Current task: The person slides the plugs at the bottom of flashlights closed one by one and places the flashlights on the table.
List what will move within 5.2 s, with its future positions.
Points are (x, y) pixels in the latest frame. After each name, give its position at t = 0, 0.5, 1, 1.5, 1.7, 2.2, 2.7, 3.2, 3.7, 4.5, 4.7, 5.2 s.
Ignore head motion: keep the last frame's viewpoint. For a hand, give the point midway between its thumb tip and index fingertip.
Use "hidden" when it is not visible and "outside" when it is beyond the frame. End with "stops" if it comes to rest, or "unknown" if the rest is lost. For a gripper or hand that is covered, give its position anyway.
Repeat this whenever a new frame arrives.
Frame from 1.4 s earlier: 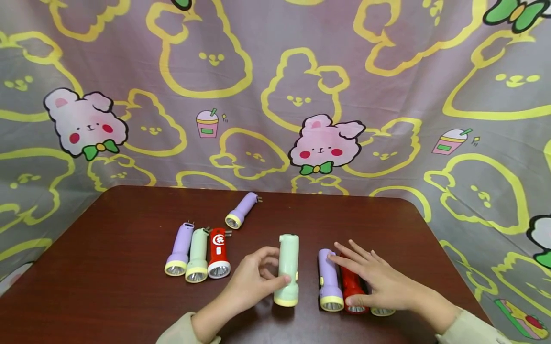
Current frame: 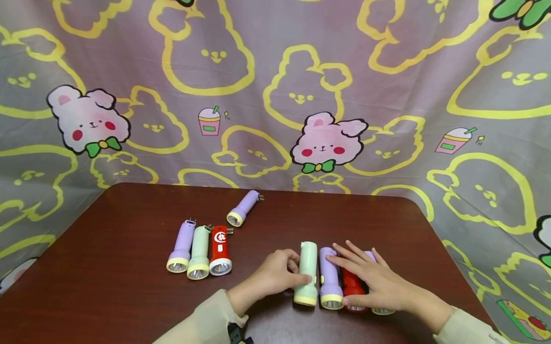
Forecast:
left hand: (306, 274) (310, 275) (310, 275) (310, 274) (310, 274) (307, 273) (284, 260) (247, 224) (236, 204) (241, 205) (243, 208) (246, 211)

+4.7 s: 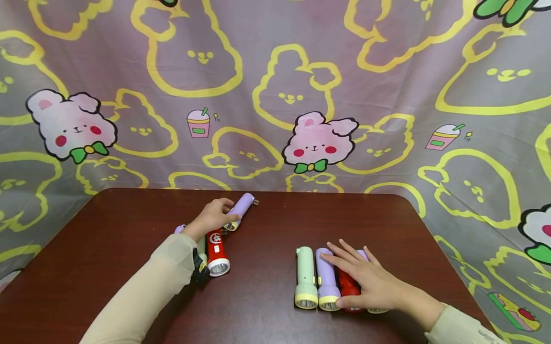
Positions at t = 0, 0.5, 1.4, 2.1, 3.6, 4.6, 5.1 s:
lavender flashlight: (239, 211) (241, 215) (236, 203) (242, 214) (267, 238) (287, 243) (290, 245)
left hand: (235, 210) (239, 213) (233, 205) (239, 217) (267, 241) (288, 248) (291, 250)

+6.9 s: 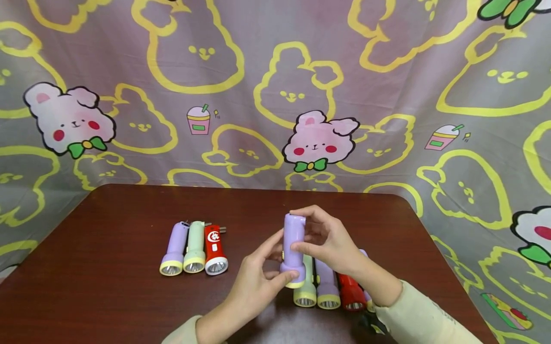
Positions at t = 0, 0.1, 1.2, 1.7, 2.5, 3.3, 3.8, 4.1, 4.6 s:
lavender flashlight: (294, 250) (294, 250) (295, 249) (292, 249) (278, 254) (279, 265) (281, 268) (281, 270) (283, 273)
left hand: (292, 251) (293, 252) (294, 251) (291, 251) (278, 256) (279, 266) (282, 268) stops
right hand: (291, 231) (291, 231) (304, 227) (336, 241) (332, 266) (326, 277) unknown

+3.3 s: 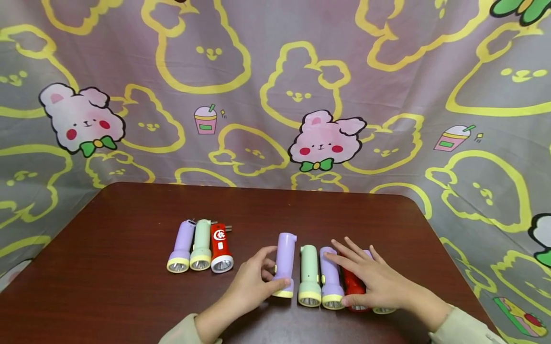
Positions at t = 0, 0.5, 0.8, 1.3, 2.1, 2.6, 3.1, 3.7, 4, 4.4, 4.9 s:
lavender flashlight: (182, 247) (182, 247) (182, 247) (182, 247) (182, 247) (182, 247) (182, 247) (168, 245) (154, 247) stops
left hand: (284, 265) (287, 268) (287, 268) (289, 271) (281, 265) (236, 239) (222, 235) (221, 233) (223, 233) (227, 236) (225, 238)

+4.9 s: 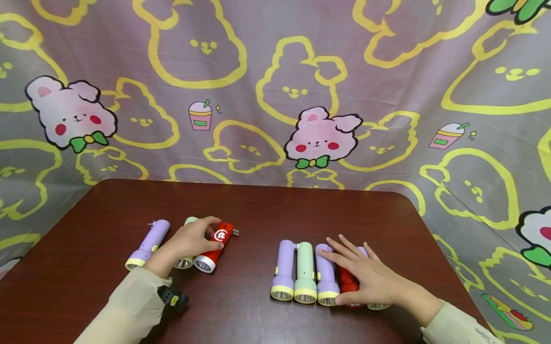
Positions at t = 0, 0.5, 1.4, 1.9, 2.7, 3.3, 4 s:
red flashlight with white logo: (214, 247) (208, 247) (211, 241) (216, 238) (238, 245) (261, 250) (279, 251)
left hand: (221, 236) (214, 236) (216, 232) (221, 229) (244, 235) (267, 240) (285, 239)

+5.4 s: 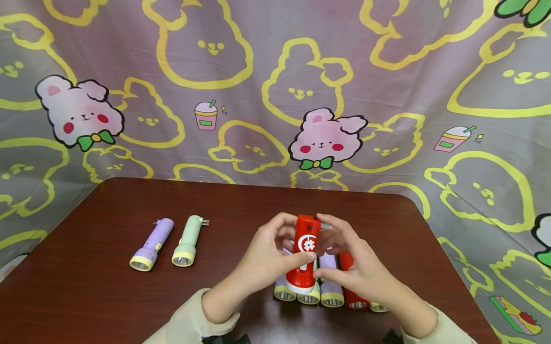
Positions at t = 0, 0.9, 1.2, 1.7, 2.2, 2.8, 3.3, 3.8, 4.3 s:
red flashlight with white logo: (304, 254) (292, 255) (287, 256) (286, 256) (286, 261) (286, 261) (280, 260) (277, 259) (273, 255)
left hand: (309, 241) (297, 243) (291, 244) (290, 244) (291, 248) (291, 248) (285, 246) (283, 246) (278, 243)
right hand: (316, 247) (298, 244) (291, 245) (288, 246) (285, 251) (286, 250) (282, 248) (297, 246) (326, 259)

